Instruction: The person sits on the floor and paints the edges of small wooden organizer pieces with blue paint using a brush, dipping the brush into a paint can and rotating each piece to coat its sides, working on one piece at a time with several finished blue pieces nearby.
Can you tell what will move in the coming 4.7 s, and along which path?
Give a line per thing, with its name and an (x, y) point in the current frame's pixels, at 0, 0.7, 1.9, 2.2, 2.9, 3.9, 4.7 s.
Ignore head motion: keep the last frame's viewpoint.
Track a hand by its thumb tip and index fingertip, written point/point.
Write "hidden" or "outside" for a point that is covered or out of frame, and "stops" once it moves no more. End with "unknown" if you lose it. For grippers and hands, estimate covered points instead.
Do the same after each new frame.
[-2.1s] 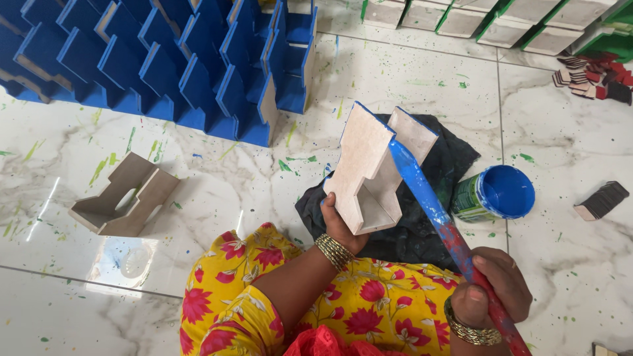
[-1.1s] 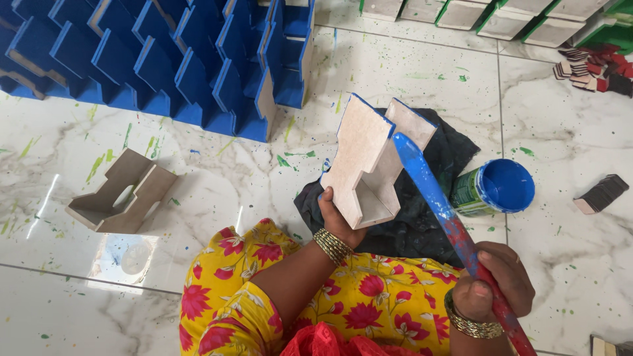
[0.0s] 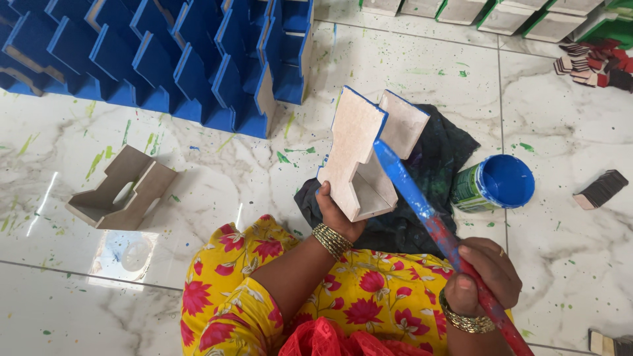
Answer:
long red paintbrush coated in blue paint: (448, 244) (447, 246) (434, 253) (434, 253) (438, 254) (434, 251) (438, 248)
right hand: (466, 272)/(467, 247) (465, 275)/(466, 248) (446, 276)/(448, 250) (442, 270)/(444, 246) (449, 271)/(450, 246) (441, 265)/(442, 243) (441, 260)/(444, 238)

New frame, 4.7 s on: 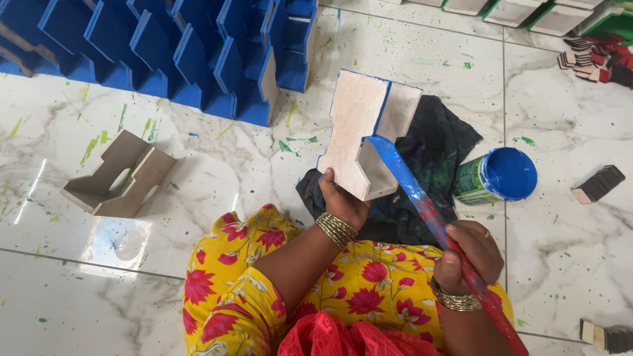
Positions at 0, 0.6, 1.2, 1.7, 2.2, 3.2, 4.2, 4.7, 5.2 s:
pale wooden organizer piece with blue edges: (365, 133) (363, 133) (364, 135) (365, 133) (368, 134) (371, 136) (374, 138) (375, 139) (379, 141)
long red paintbrush coated in blue paint: (444, 237) (442, 238) (441, 238) (440, 242) (448, 244) (462, 255) (478, 255) stops
right hand: (448, 249)/(450, 228) (446, 251)/(449, 229) (447, 253)/(450, 231) (443, 255)/(444, 233) (454, 254)/(454, 232) (468, 263)/(465, 238) (486, 268)/(482, 241) stops

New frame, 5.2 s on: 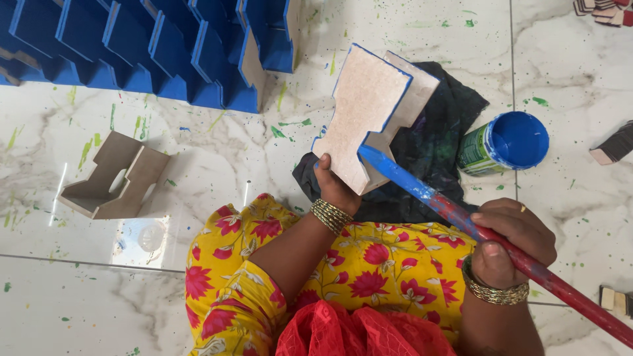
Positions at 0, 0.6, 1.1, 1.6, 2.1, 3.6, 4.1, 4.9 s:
pale wooden organizer piece with blue edges: (373, 117) (373, 116) (375, 118) (376, 118) (375, 115) (351, 102) (333, 96) (324, 95)
long red paintbrush coated in blue paint: (480, 231) (484, 234) (480, 234) (487, 231) (483, 236) (477, 238) (461, 239) (457, 237)
left hand: (325, 155)/(351, 134) (326, 154)/(352, 133) (327, 154)/(355, 135) (327, 155)/(354, 133) (326, 153)/(353, 132) (305, 144)/(327, 124) (298, 143)/(321, 120) (294, 142)/(319, 121)
right hand: (488, 241)/(483, 214) (496, 247)/(491, 219) (492, 244)/(485, 217) (497, 241)/(491, 213) (500, 250)/(495, 222) (498, 250)/(487, 222) (473, 247)/(466, 221) (469, 244)/(460, 219)

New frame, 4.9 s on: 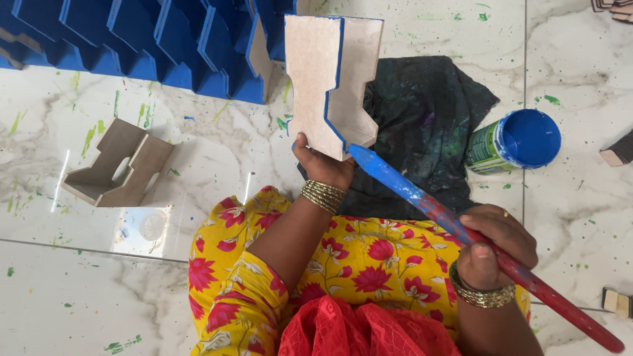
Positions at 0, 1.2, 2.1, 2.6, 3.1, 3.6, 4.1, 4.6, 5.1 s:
pale wooden organizer piece with blue edges: (331, 87) (327, 86) (327, 86) (327, 86) (328, 86) (329, 86) (325, 84) (313, 80) (303, 79)
long red paintbrush coated in blue paint: (465, 235) (462, 238) (462, 227) (465, 238) (463, 237) (468, 224) (473, 219) (456, 220) (418, 229)
left hand: (300, 134)/(325, 114) (298, 134)/(322, 114) (296, 134)/(321, 113) (297, 134)/(325, 115) (297, 134)/(323, 113) (297, 135)/(324, 112) (294, 134)/(326, 110) (288, 134)/(317, 105) (283, 138)/(308, 108)
right hand: (477, 242)/(468, 217) (472, 248)/(464, 222) (471, 234)/(464, 211) (474, 245)/(464, 219) (475, 247)/(465, 220) (477, 230)/(471, 207) (485, 229)/(479, 206) (458, 232)/(467, 212) (417, 239)/(421, 220)

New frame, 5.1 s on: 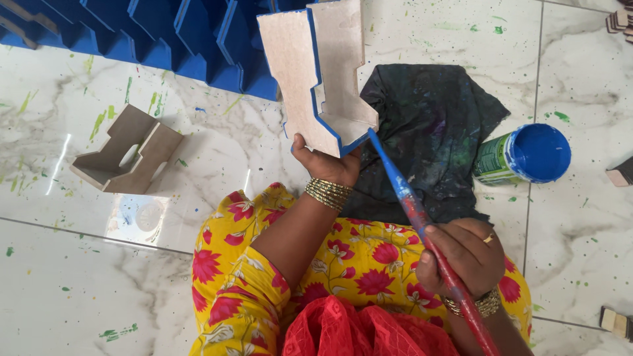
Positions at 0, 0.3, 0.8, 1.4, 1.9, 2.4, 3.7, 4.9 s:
pale wooden organizer piece with blue edges: (318, 79) (316, 79) (326, 80) (325, 77) (324, 77) (320, 76) (329, 97) (334, 90)
long red paintbrush coated in blue paint: (428, 235) (454, 234) (511, 214) (451, 229) (461, 228) (485, 220) (612, 199) (606, 194)
left hand: (295, 136)/(321, 108) (292, 134)/(320, 108) (294, 130)/(333, 104) (294, 129)/(335, 102) (293, 131)/(334, 105) (291, 130)/(332, 106) (299, 137)/(335, 118) (302, 132)/(337, 112)
right hand: (427, 245)/(432, 226) (470, 254)/(481, 234) (535, 249)/(543, 231) (450, 242)/(468, 234) (459, 236)/(479, 229) (489, 235)/(509, 228) (617, 185)/(617, 192) outside/(616, 200)

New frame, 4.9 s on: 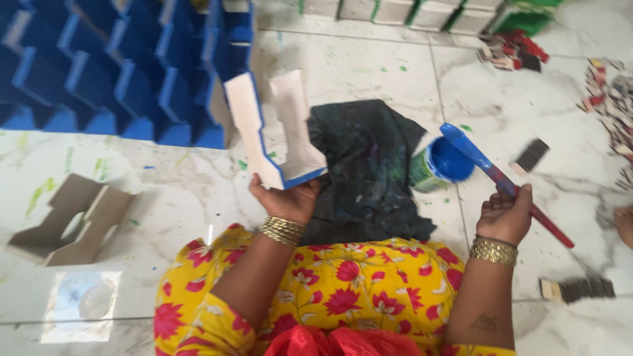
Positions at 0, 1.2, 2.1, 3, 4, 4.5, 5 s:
pale wooden organizer piece with blue edges: (276, 133) (254, 121) (250, 120) (249, 119) (245, 118) (248, 119) (251, 119)
long red paintbrush coated in blue paint: (505, 184) (376, 237) (377, 232) (376, 232) (384, 227) (380, 234) (374, 239)
left hand: (252, 173)/(282, 151) (239, 171)/(266, 144) stops
right hand: (532, 183)/(513, 187) (384, 261)/(397, 245) (383, 256)/(397, 240) (380, 257)/(393, 242) (388, 254)/(400, 241) (385, 263)/(398, 249) (383, 268)/(396, 254)

